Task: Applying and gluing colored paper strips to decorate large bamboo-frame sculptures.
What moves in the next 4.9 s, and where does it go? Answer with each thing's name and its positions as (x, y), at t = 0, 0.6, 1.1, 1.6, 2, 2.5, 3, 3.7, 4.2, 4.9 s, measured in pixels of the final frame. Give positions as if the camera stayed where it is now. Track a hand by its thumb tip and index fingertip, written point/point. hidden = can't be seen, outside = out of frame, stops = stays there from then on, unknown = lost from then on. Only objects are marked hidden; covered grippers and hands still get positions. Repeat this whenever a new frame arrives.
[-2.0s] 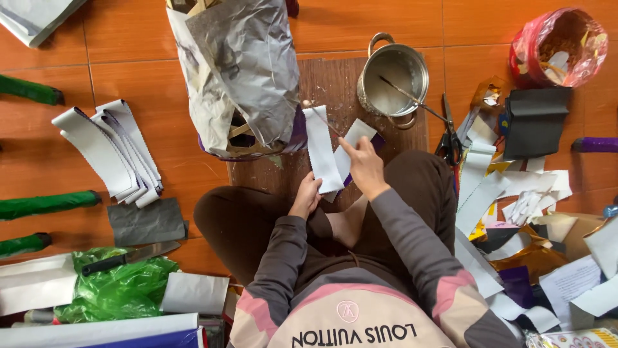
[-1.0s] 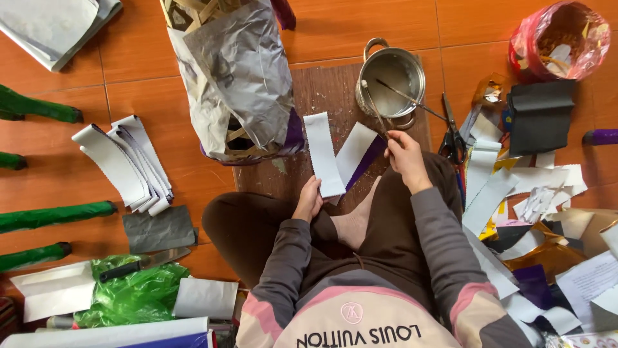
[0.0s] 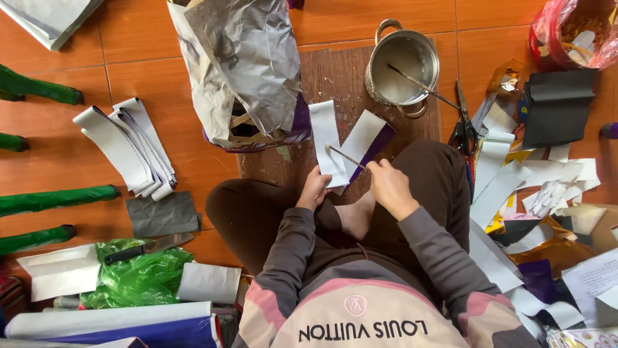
purple paper strip with white back: (327, 144) (328, 129) (329, 139) (340, 142) (345, 168) (317, 180) (265, 153) (280, 140) (276, 137) (269, 141)
thin wooden glue stick: (350, 159) (359, 189) (383, 161) (409, 97) stops
left hand: (332, 175)/(332, 163) (325, 147)/(335, 141) (320, 141)/(328, 132) (322, 144)/(330, 136) (322, 168)/(311, 151) (273, 191)/(268, 180) (191, 139)/(200, 129) (214, 112)/(215, 97) (215, 111)/(223, 93) (208, 129)/(207, 98)
right hand: (375, 168)/(369, 163) (387, 214)/(383, 205) (403, 192)/(398, 178) (383, 142)/(379, 127) (367, 169)/(365, 166) (373, 167)/(371, 163) (323, 118)/(314, 119) (324, 98)/(317, 80) (316, 94)/(302, 77) (300, 79)/(315, 52)

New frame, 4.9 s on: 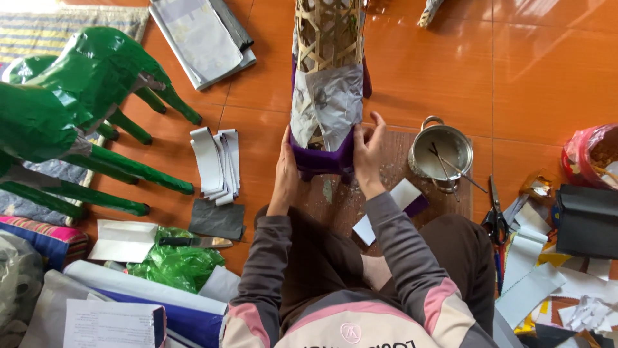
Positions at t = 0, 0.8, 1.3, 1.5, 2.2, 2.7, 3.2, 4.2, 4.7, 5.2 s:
purple paper strip with white back: (392, 205) (392, 205) (381, 208) (385, 204) (364, 192) stops
thin wooden glue stick: (441, 166) (441, 166) (441, 166) (446, 158) (421, 159) (385, 177) (389, 183) (392, 179) (403, 174) (430, 163)
left hand: (284, 143)/(289, 126) (361, 221)/(355, 211) (360, 222)/(358, 218) (363, 220)/(362, 212) (361, 219)/(362, 215) (363, 225)/(365, 217) (362, 224)/(363, 215) (363, 227)/(365, 218) (364, 225)/(364, 219) (362, 220)/(365, 213)
right hand: (356, 125)/(372, 113) (383, 219)/(389, 209) (414, 183)/(412, 179) (437, 178)/(442, 171) (420, 192)/(414, 185) (400, 201)/(397, 190) (401, 207)/(397, 195) (409, 206)/(401, 193) (418, 203)/(411, 188) (446, 185)/(443, 177)

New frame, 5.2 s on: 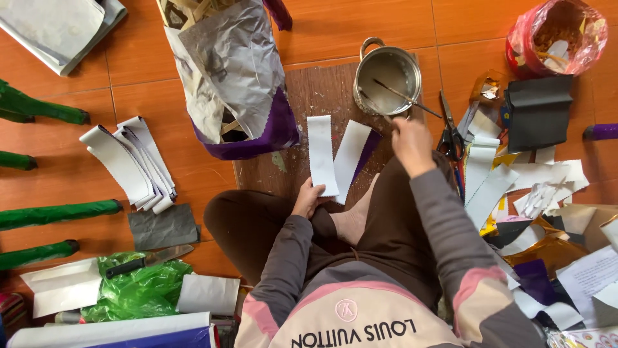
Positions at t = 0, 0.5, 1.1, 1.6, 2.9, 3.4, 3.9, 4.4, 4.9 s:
purple paper strip with white back: (322, 156) (326, 152) (328, 153) (327, 141) (320, 171) (308, 205) (257, 163) (258, 146) (260, 137)
thin wooden glue stick: (379, 107) (367, 120) (354, 136) (352, 200) (401, 139) stops
left hand: (324, 184)/(324, 175) (321, 178)/(326, 174) (326, 182)/(329, 175) (321, 157)/(330, 151) (302, 169)/(316, 168) (298, 209)/(285, 191) (189, 186)/(196, 181) (181, 154)/(192, 153) (193, 133)/(204, 136)
right hand: (399, 126)/(395, 118) (380, 172)/(373, 166) (369, 162)/(366, 156) (377, 223)/(372, 211) (339, 189)/(333, 183) (340, 205)/(337, 206) (327, 156)/(328, 154) (319, 133)/(320, 143) (306, 122)/(305, 130)

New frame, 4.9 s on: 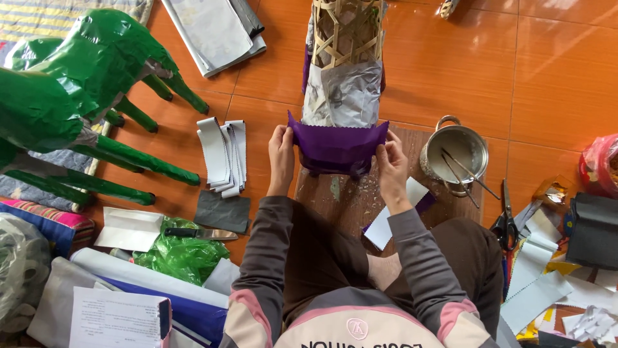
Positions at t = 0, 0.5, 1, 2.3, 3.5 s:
left hand: (289, 127)/(295, 132) (295, 126)/(302, 132) (300, 131)/(300, 121) stops
right hand: (379, 145)/(375, 152) (378, 140)/(373, 149) (381, 141)/(386, 119) (374, 143)/(372, 117) (379, 109)/(380, 92)

